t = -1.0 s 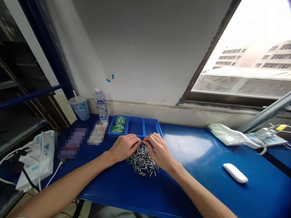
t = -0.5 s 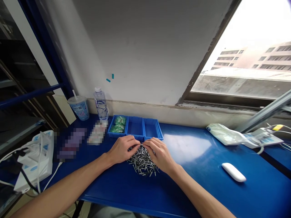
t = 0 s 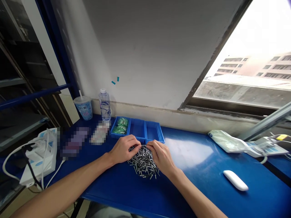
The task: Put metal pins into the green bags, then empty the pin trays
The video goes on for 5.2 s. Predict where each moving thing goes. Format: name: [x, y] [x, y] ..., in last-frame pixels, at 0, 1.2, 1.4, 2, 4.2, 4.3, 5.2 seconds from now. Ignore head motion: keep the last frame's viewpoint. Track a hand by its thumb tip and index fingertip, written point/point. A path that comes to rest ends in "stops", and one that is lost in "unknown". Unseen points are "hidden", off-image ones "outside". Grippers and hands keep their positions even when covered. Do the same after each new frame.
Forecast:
small metal pin: [143, 145] [144, 146] [143, 148] [144, 146] [152, 127] stops
right hand: [150, 145]/[147, 148] [148, 146]/[146, 149] [146, 147]/[144, 151] [150, 145]/[147, 149] [159, 136]/[160, 134] [159, 136]/[160, 134] [157, 138]/[156, 138]

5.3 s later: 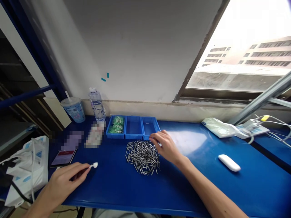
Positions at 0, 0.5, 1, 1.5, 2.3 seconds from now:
left hand: [87, 170]/[90, 167] [95, 169]/[98, 161] [136, 151]/[138, 149] [135, 153]/[137, 153] [130, 143]/[132, 145]
right hand: [151, 138]/[150, 141] [137, 156]/[138, 158] [140, 150]/[138, 153] [138, 155]/[137, 155] [143, 148]/[142, 149]

